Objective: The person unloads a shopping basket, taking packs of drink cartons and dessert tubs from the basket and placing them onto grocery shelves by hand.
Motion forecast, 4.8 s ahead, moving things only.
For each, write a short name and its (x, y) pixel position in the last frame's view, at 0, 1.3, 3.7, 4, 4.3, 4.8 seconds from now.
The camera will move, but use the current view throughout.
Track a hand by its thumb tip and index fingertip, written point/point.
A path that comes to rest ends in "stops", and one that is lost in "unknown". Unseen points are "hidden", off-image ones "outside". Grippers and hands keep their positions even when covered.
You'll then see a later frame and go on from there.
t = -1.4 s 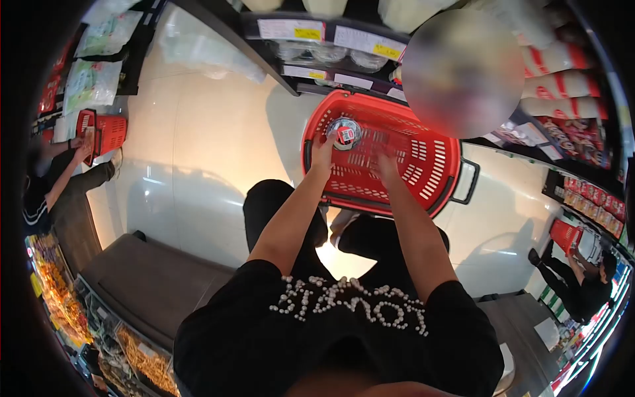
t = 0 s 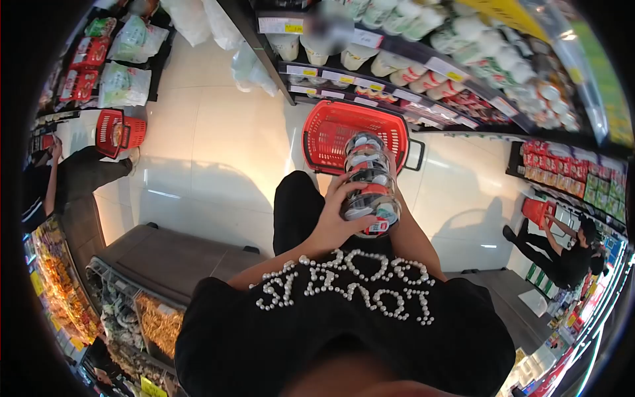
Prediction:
black dessert tub with clear lid and red label: (371, 210) (136, 193) hidden hidden hidden hidden
black dessert tub with clear lid and red label: (370, 183) (255, 169) hidden hidden (325, 189) (325, 188)
black dessert tub with clear lid and red label: (367, 163) (445, 170) hidden hidden (319, 149) (319, 147)
black dessert tub with clear lid and red label: (364, 146) (606, 190) hidden hidden (313, 122) (313, 121)
left hand: (370, 221)/(362, 184) (240, 77)/(320, 89) unknown

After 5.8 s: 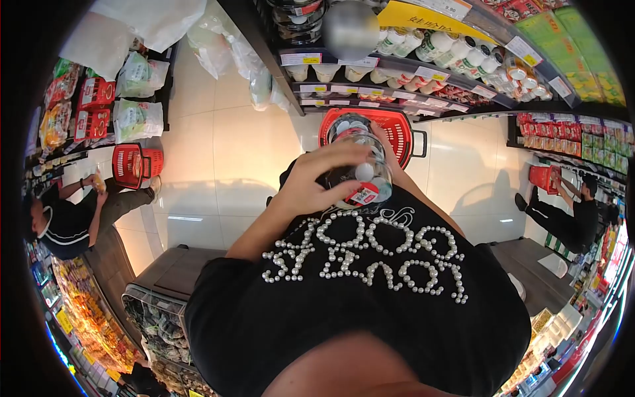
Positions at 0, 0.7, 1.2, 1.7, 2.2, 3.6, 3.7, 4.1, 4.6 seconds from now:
black dessert tub with clear lid and red label: (361, 179) (316, 156) (296, 136) (303, 146) (304, 133) hidden hidden hidden hidden
black dessert tub with clear lid and red label: (354, 145) (366, 156) (361, 161) (364, 162) (364, 164) (371, 177) (372, 176) (371, 172) (367, 168)
black dessert tub with clear lid and red label: (350, 128) (357, 131) (354, 134) (358, 138) (359, 140) (358, 152) (359, 151) (358, 147) (353, 144)
left hand: (357, 189)/(363, 162) (284, 139)/(309, 119) (238, 134)/(283, 95) (248, 133)/(308, 107) (256, 130)/(328, 114) unknown
right hand: (375, 122)/(346, 131) (379, 120)/(347, 128) (375, 121)/(339, 130) (375, 123)/(344, 130) (377, 127)/(347, 134) (390, 142)/(352, 149) (391, 142)/(353, 149) (389, 138)/(351, 147) (382, 134)/(347, 143)

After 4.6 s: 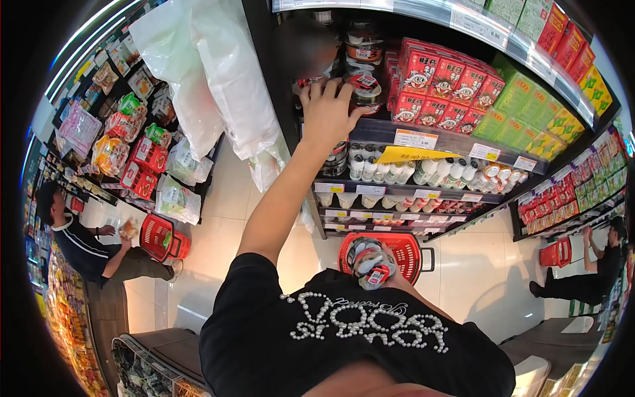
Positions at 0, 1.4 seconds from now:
black dessert tub with clear lid and red label: (376, 268) (355, 240)
left hand: (364, 108)/(350, 86) (346, 251)/(349, 219)

